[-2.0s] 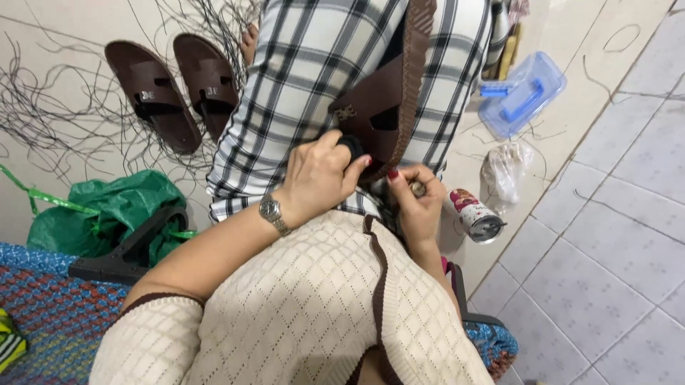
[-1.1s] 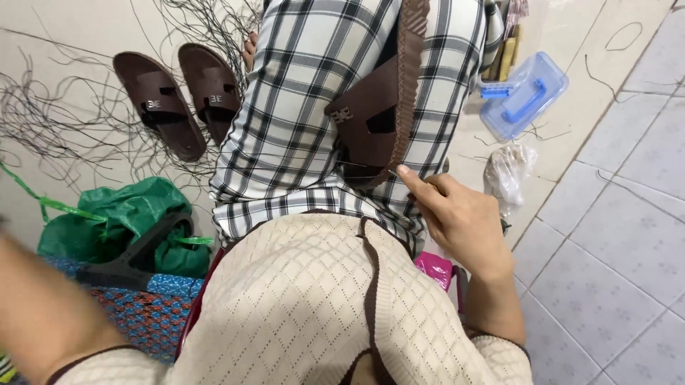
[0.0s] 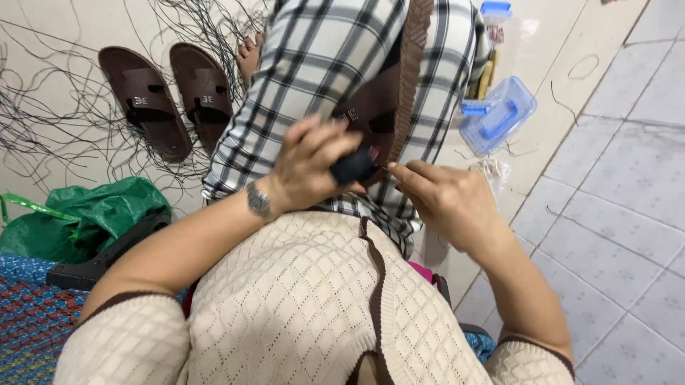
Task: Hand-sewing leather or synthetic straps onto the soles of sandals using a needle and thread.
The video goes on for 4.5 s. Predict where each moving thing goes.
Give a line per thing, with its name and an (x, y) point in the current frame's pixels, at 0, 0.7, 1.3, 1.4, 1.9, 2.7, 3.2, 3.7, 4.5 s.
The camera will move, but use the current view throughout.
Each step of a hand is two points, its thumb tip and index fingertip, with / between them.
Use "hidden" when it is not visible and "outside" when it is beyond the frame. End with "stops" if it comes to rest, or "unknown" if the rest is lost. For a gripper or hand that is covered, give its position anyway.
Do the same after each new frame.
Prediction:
wooden-handled sewing awl: (412, 180) hidden hidden hidden hidden (473, 202) hidden hidden (412, 191)
left hand: (363, 182)/(347, 167) (356, 201)/(354, 187) (352, 207)/(352, 200) (355, 209)/(347, 198) (360, 199)/(354, 192) (366, 177)/(363, 161) (321, 168)/(316, 152) (330, 173)/(319, 153) (365, 166)/(332, 176)
right hand: (409, 181)/(397, 165) (406, 169)/(377, 151) (399, 169)/(374, 148) (397, 171)/(373, 147) (426, 233)/(442, 184) (447, 199)/(447, 202) (442, 186)/(441, 182) unknown

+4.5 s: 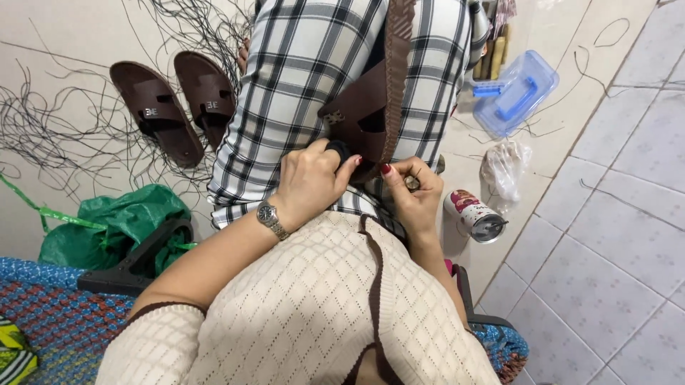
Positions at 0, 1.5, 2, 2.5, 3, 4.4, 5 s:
wooden-handled sewing awl: (411, 183) hidden hidden hidden hidden (456, 195) (386, 221)
left hand: (360, 161)/(328, 174) (355, 176)/(350, 183) (352, 180)/(343, 185) (323, 206)/(329, 195) (348, 190)/(342, 175) (350, 182)/(348, 174) (345, 216)/(345, 205)
right hand: (383, 169)/(382, 177) (419, 183)/(392, 160) (406, 164)/(386, 161) (405, 154)/(365, 142) (396, 152)/(359, 132) (436, 202)/(425, 195) (363, 216)/(350, 198)

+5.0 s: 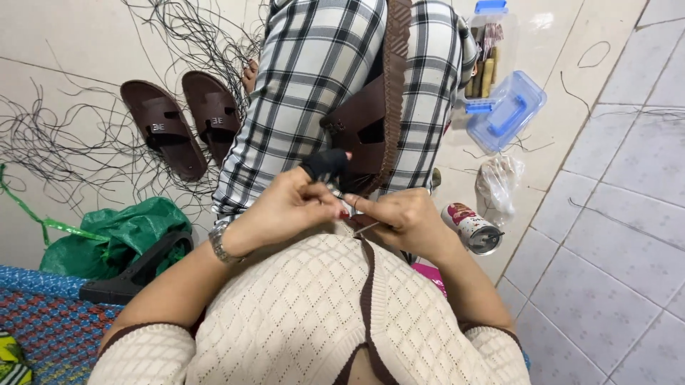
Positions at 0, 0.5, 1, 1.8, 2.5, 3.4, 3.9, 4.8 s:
wooden-handled sewing awl: (383, 222) hidden hidden (444, 167) (421, 177) hidden hidden hidden
black sewing thread: hidden hidden hidden hidden (356, 171) (363, 183) (366, 190) hidden
left hand: (344, 217)/(343, 207) (265, 137)/(248, 123) (320, 187)/(321, 152) (348, 189)/(315, 195) (333, 172)/(316, 173) (368, 185)/(365, 196) (346, 208)/(331, 205) (351, 181)/(350, 174)
right hand: (361, 218)/(348, 200) (494, 134)/(497, 148) outside (421, 157)/(412, 167) (418, 179)/(396, 165) (411, 183)/(402, 166) (418, 183)/(406, 178) (412, 170)/(398, 158)

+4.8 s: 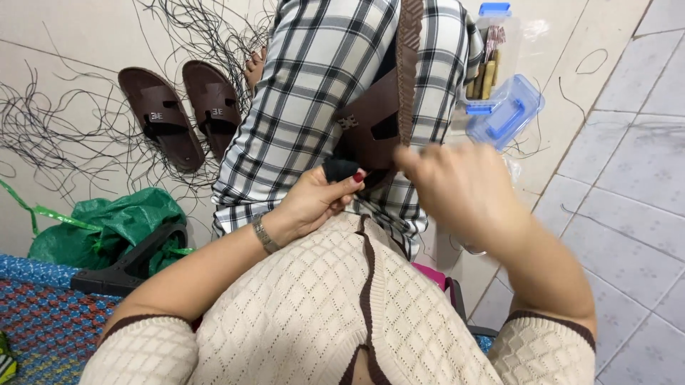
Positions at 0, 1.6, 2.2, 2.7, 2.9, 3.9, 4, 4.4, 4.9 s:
left hand: (357, 181)/(355, 174) (345, 217)/(343, 209) (292, 197)/(276, 217) (365, 202)/(343, 188) (376, 195)/(347, 195) (375, 181)/(357, 184) (374, 186)/(356, 186) (355, 205)/(367, 190) (361, 182)/(360, 182)
right hand: (421, 174)/(407, 160) (516, 206)/(530, 172) (410, 173)/(411, 170) (428, 181)/(408, 162) (432, 178)/(403, 161) (410, 170)/(392, 158) (414, 166)/(397, 155) (399, 191)/(387, 176) (422, 166)/(426, 169)

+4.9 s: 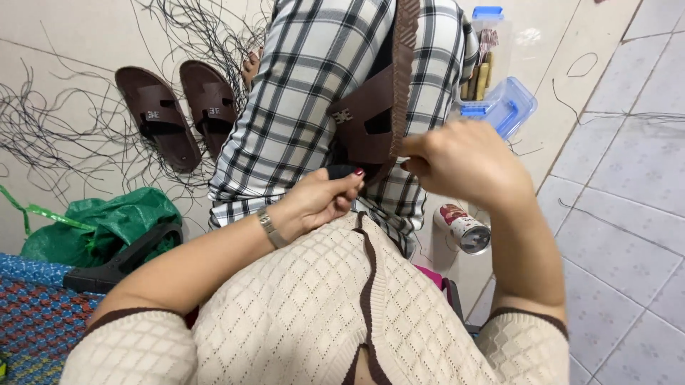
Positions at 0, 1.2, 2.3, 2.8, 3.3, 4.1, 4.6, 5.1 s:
brown slide sandal: (382, 102) (383, 103) (384, 100) (386, 102) (386, 102) (386, 102) (386, 102) (422, 151)
wooden-handled sewing awl: hidden hidden (447, 206) (496, 195) (533, 187) (478, 164) (466, 187) (517, 206)
left hand: (356, 179)/(355, 178) (364, 187)/(340, 132) (369, 192)/(357, 143) (210, 147)/(210, 159) (322, 184)/(310, 181) (346, 184)/(313, 179) (189, 110)/(177, 114) (361, 170)/(377, 171)
right hand: (416, 162)/(420, 164) (461, 227)/(455, 187) (417, 208)/(421, 212) (605, 169)/(632, 165) (522, 186)/(540, 150) (454, 164)/(446, 168) (445, 173)/(456, 154) (477, 195)/(502, 173)

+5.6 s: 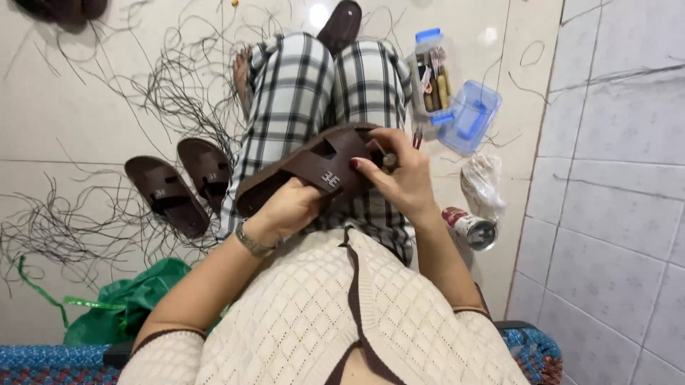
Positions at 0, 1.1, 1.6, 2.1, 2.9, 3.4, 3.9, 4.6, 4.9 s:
brown slide sandal: (316, 171) (350, 187) (338, 148) (330, 156) (335, 144) (337, 146) (337, 145) (336, 150) (338, 152)
wooden-handled sewing awl: (390, 160) (352, 167) (356, 136) (347, 146) (392, 217) (391, 221) stops
left hand: (333, 188)/(340, 177) (298, 217)/(301, 222) (139, 153)/(125, 110) (275, 135)/(263, 145) (340, 202)/(326, 207) (347, 202)/(336, 205) (353, 200)/(338, 200) (284, 152)/(274, 161) (286, 168)/(290, 154)
right hand: (363, 153)/(371, 139) (340, 163)/(306, 127) (350, 128)/(362, 80) (340, 138)/(351, 90) (391, 227)/(366, 213) (395, 234)/(373, 213) (382, 226)/(364, 213) (341, 122)/(344, 67) (343, 124)/(344, 67)

